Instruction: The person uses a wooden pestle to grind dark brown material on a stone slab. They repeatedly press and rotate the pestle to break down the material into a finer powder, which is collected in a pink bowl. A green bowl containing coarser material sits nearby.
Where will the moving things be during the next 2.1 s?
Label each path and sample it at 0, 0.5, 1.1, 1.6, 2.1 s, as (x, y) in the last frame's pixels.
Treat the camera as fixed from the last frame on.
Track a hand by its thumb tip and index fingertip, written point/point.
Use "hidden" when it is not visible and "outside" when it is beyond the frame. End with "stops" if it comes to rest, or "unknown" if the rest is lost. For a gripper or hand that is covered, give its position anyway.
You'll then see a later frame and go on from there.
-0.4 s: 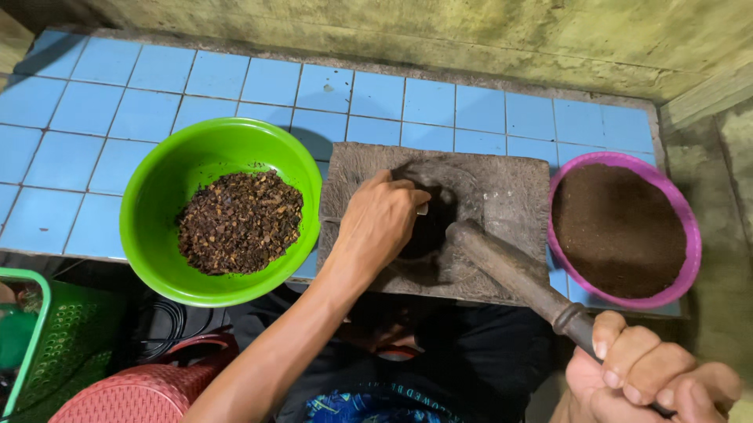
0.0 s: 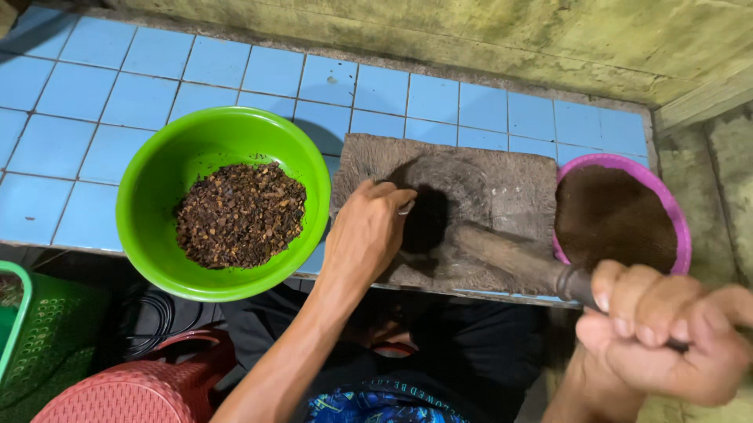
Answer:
wooden pestle: (562, 280) (468, 227) (463, 225) (528, 243) (496, 248)
left hand: (392, 216)/(411, 197) (397, 203)/(410, 194) (388, 207)/(404, 182) (388, 212)/(406, 189) (390, 212)/(409, 191)
right hand: (704, 322)/(675, 346) (506, 210)/(513, 238) (509, 219)/(516, 239) (574, 281)/(634, 291) (559, 264)/(565, 282)

